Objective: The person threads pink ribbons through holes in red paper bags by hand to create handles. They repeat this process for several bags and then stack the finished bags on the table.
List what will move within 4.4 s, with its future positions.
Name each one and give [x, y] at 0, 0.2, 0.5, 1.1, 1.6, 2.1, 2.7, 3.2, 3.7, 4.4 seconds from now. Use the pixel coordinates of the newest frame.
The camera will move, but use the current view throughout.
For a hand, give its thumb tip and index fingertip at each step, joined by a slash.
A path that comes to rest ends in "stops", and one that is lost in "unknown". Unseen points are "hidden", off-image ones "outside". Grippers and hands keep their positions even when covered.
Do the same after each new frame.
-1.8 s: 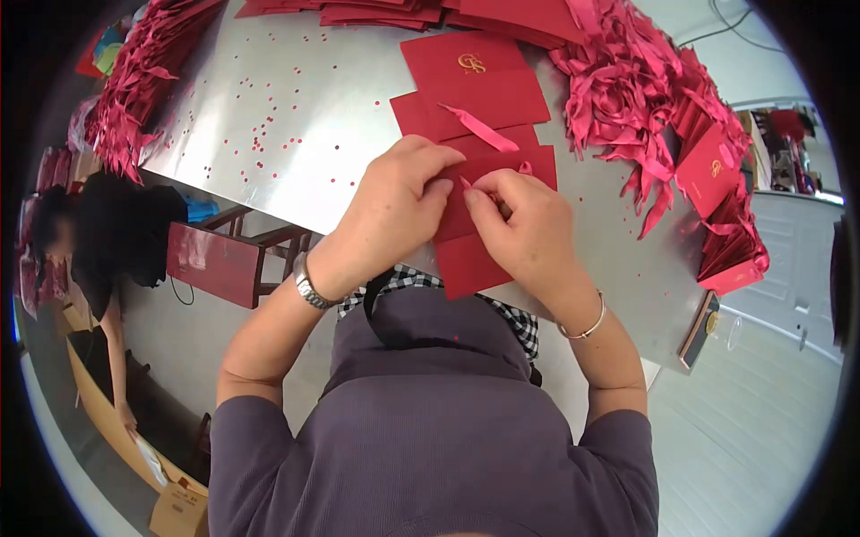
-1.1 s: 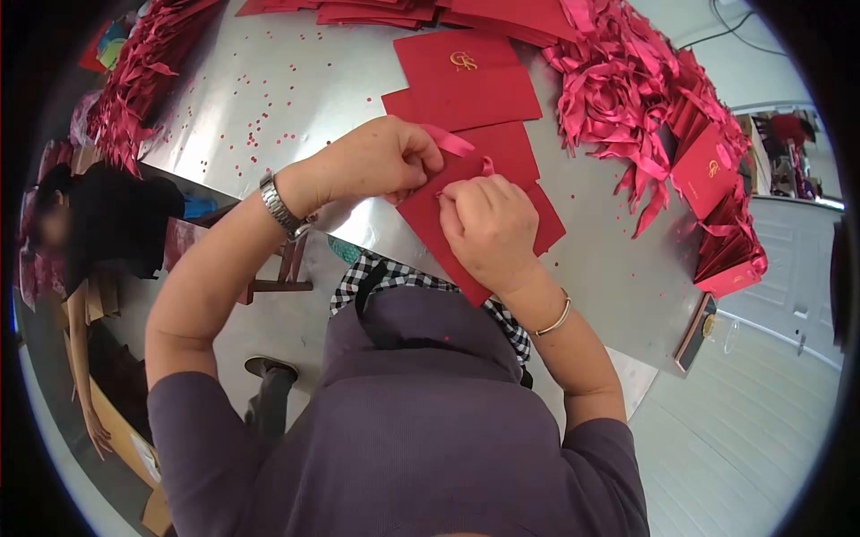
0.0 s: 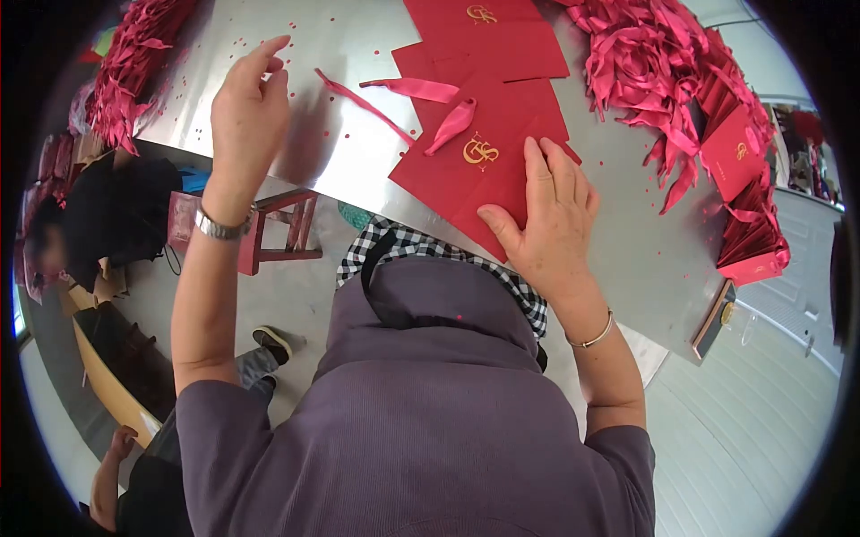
red paper bag with gold logo: [481, 172] [481, 172] [477, 172] [478, 202] [477, 198] [486, 197] [501, 192] [518, 192] [517, 194] [515, 200]
pink satin ribbon: [453, 125] [453, 125] [453, 125] [456, 153] [469, 141] [479, 136] [496, 140] [507, 149] [489, 146] [499, 148]
left hand: [279, 71]/[286, 47] [398, 155]/[410, 131] [389, 156]/[396, 139] [405, 168]/[402, 147] [414, 175]/[417, 150] [408, 168]/[415, 155] [409, 156]/[414, 148] [456, 86]/[481, 74] [418, 75]/[431, 71] [397, 195]/[393, 167]
right hand: [484, 209]/[535, 143] [483, 209]/[529, 146] [485, 210]/[519, 154] [443, 168]/[461, 158] [461, 162]/[463, 163] [446, 177]/[451, 172] [478, 169]/[477, 169] [511, 192]/[492, 168] [515, 182]/[515, 138] [521, 188]/[520, 163]

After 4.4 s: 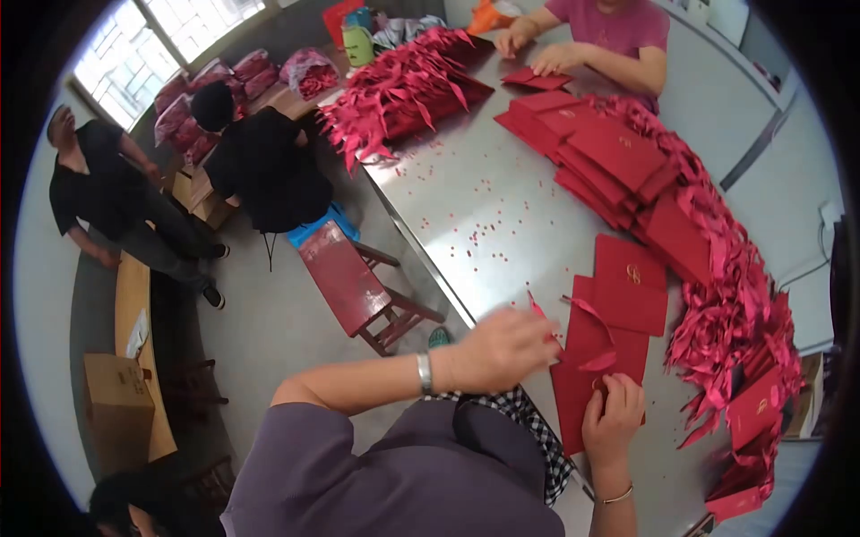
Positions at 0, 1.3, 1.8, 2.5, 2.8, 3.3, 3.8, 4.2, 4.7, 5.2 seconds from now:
left hand: [539, 363]/[551, 346] [356, 84]/[340, 73] [360, 81]/[344, 72] [367, 83]/[355, 75] [364, 83]/[352, 76] [364, 83]/[360, 79] [437, 119]/[430, 86] [331, 70]/[316, 60] [338, 89]/[323, 75] [546, 394]/[565, 375]

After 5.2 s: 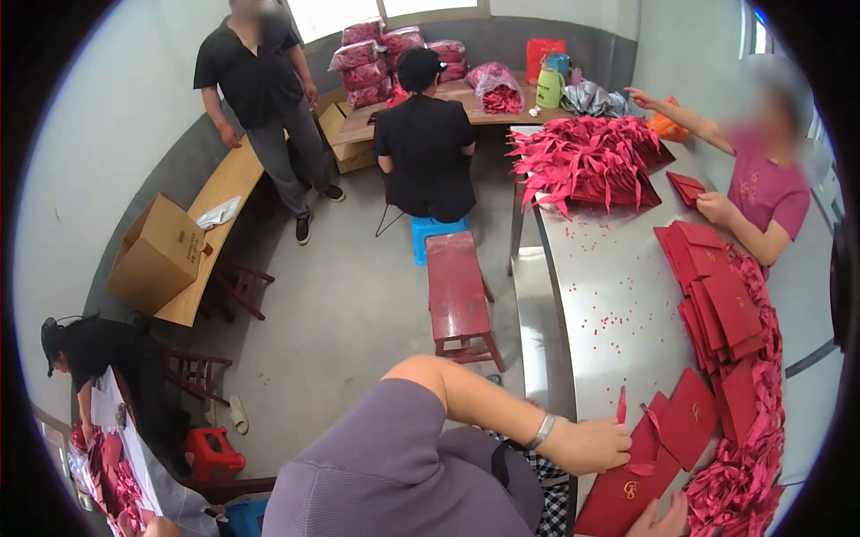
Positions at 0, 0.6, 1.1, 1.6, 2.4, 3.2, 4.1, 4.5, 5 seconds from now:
red paper bag with gold logo: [626, 494] [692, 509] [651, 484] [637, 481] [629, 477] [625, 477] [616, 479] stops
pink satin ribbon: [641, 467] [706, 486] [664, 434] [639, 408] stops
pink satin ribbon: hidden hidden hidden [704, 495] [672, 487] [639, 502] [659, 464] [644, 465] [643, 481]
left hand: [595, 470]/[616, 463] [606, 457]/[637, 441] [612, 442]/[636, 428] [654, 458]/[667, 440] [645, 456]/[654, 449] [643, 455]/[658, 447] [649, 457]/[650, 459] [653, 380]/[659, 380] [614, 447]/[623, 437]
right hand: [654, 499]/[671, 491] outside/[715, 536] [651, 501]/[663, 488] [685, 514]/[686, 516] [656, 463]/[659, 467] [660, 457]/[670, 449] [638, 466]/[656, 463] [631, 468]/[652, 459] [632, 497]/[662, 471]

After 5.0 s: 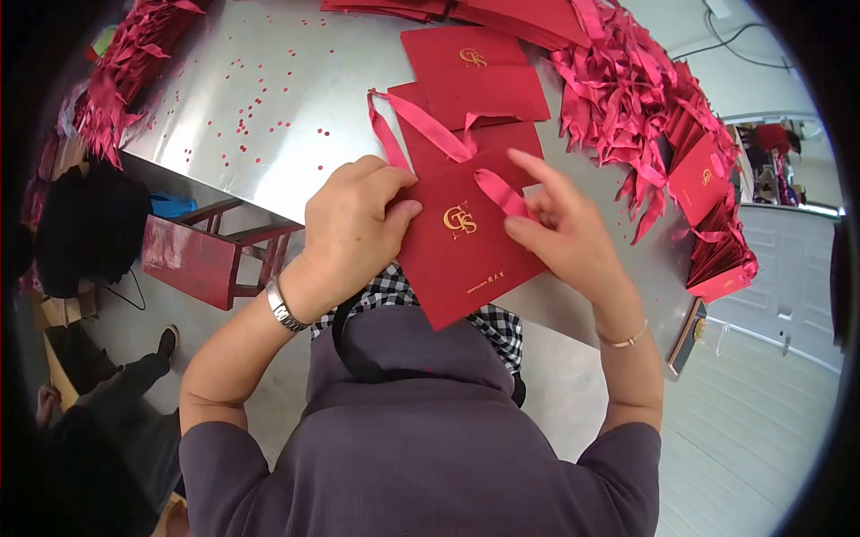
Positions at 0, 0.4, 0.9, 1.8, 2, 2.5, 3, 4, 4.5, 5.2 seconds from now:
red paper bag with gold logo: [465, 235] [458, 221] [449, 233] [434, 242] [432, 241] [430, 254] [449, 266] [479, 219] [482, 221] [463, 220]
pink satin ribbon: [503, 193] [526, 211] [465, 186] [442, 208] [440, 211] [429, 138] [413, 129] [490, 165] [483, 165] [482, 135]
left hand: [411, 206]/[407, 184] [397, 181]/[391, 163] [388, 196]/[389, 181] [379, 197]/[381, 187] [377, 196]/[379, 185] [380, 212]/[385, 202] [414, 228]/[412, 212] [418, 189]/[425, 172] [414, 200]/[416, 183] [420, 173]/[431, 160]
right hand: [515, 224]/[514, 158] [567, 344]/[570, 256] [429, 224]/[426, 213] [409, 213]/[418, 220] [408, 213]/[414, 222] [418, 207]/[421, 211] [426, 222]/[441, 229] [452, 207]/[461, 211] [442, 206]/[457, 210] [462, 195]/[468, 195]

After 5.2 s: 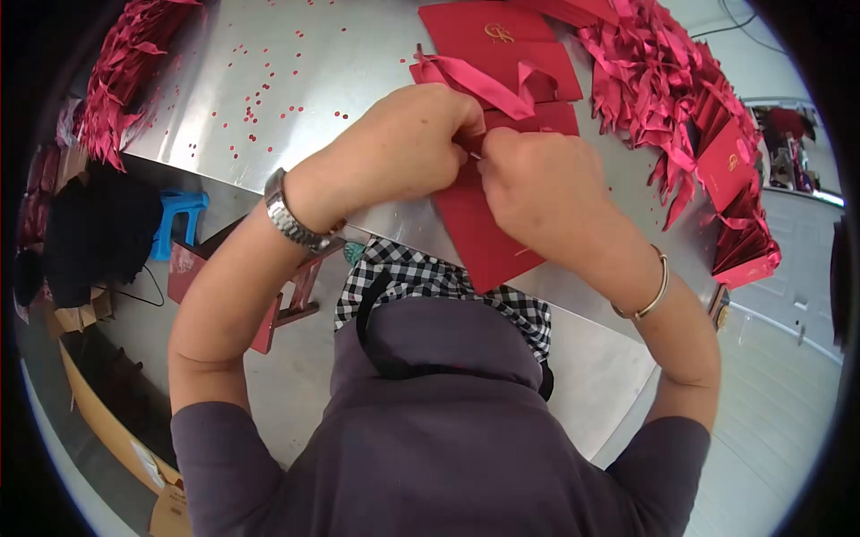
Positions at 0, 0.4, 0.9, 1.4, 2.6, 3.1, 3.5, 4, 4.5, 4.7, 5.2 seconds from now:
red paper bag with gold logo: [500, 204] [495, 204] [491, 205] [495, 204] [493, 207] [497, 199] [505, 197] [506, 174] stops
pink satin ribbon: [527, 74] [527, 74] [527, 74] [527, 74] [527, 74] [527, 74] [527, 74] [527, 74] [527, 74] [422, 148] [393, 131]
pink satin ribbon: [517, 114] [532, 143] [505, 141] [532, 140] [498, 118] [518, 123] [522, 125] [516, 132] [523, 156] [511, 147] [511, 147]
left hand: [453, 155]/[464, 141] [445, 147]/[455, 135] [436, 150]/[454, 138] [449, 149]/[456, 132] [429, 145]/[440, 144] [436, 142]/[451, 134] [443, 153]/[457, 149] [431, 159]/[429, 160] [418, 156]/[429, 152] [401, 133]/[404, 128] [303, 108]/[309, 104]
right hand: [498, 178]/[504, 177] [478, 172]/[492, 182] [471, 162]/[479, 174] [473, 169]/[483, 176] [463, 162]/[472, 174] [465, 159]/[475, 171] [471, 172]/[476, 186] [473, 190]/[484, 175] [507, 228]/[578, 145] [500, 236]/[555, 154] [502, 238]/[541, 168]

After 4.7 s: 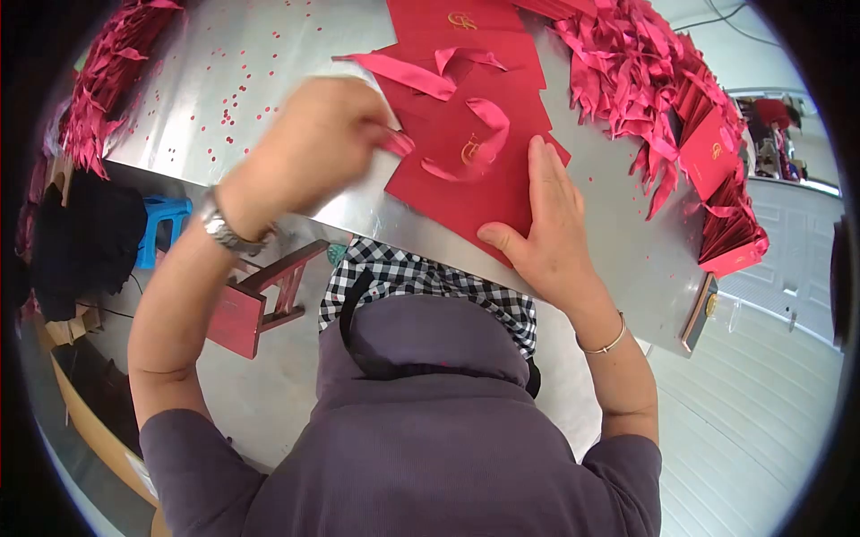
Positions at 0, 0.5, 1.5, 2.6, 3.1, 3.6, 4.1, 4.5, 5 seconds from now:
red paper bag with gold logo: [478, 164] [477, 164] [619, 153] hidden hidden hidden hidden hidden hidden
red paper bag with gold logo: [466, 39] [466, 39] [466, 39] [466, 39] [455, 74] [453, 71] [406, 112] [449, 164] [443, 160]
pink satin ribbon: [395, 141] [365, 128] hidden hidden hidden hidden hidden hidden hidden
pink satin ribbon: [488, 140] [488, 140] [548, 74] hidden hidden hidden hidden hidden hidden
pink satin ribbon: hidden hidden hidden hidden [585, 142] [550, 140] [560, 144] [569, 147] [556, 124]
left hand: [376, 129]/[380, 124] [280, 109]/[286, 104] [503, 105]/[515, 43] [472, 184]/[491, 140] [463, 76]/[439, 49] [445, 53]/[435, 30] [370, 43]/[363, 4] [437, 115]/[438, 93] [431, 116]/[437, 96]
right hand: [480, 230]/[533, 145] [482, 231]/[519, 159] [644, 199]/[639, 175] [561, 48]/[562, 45] [514, 177]/[517, 171] [481, 201]/[488, 194] [503, 190]/[501, 164] [485, 159]/[488, 150] [473, 119]/[483, 121]

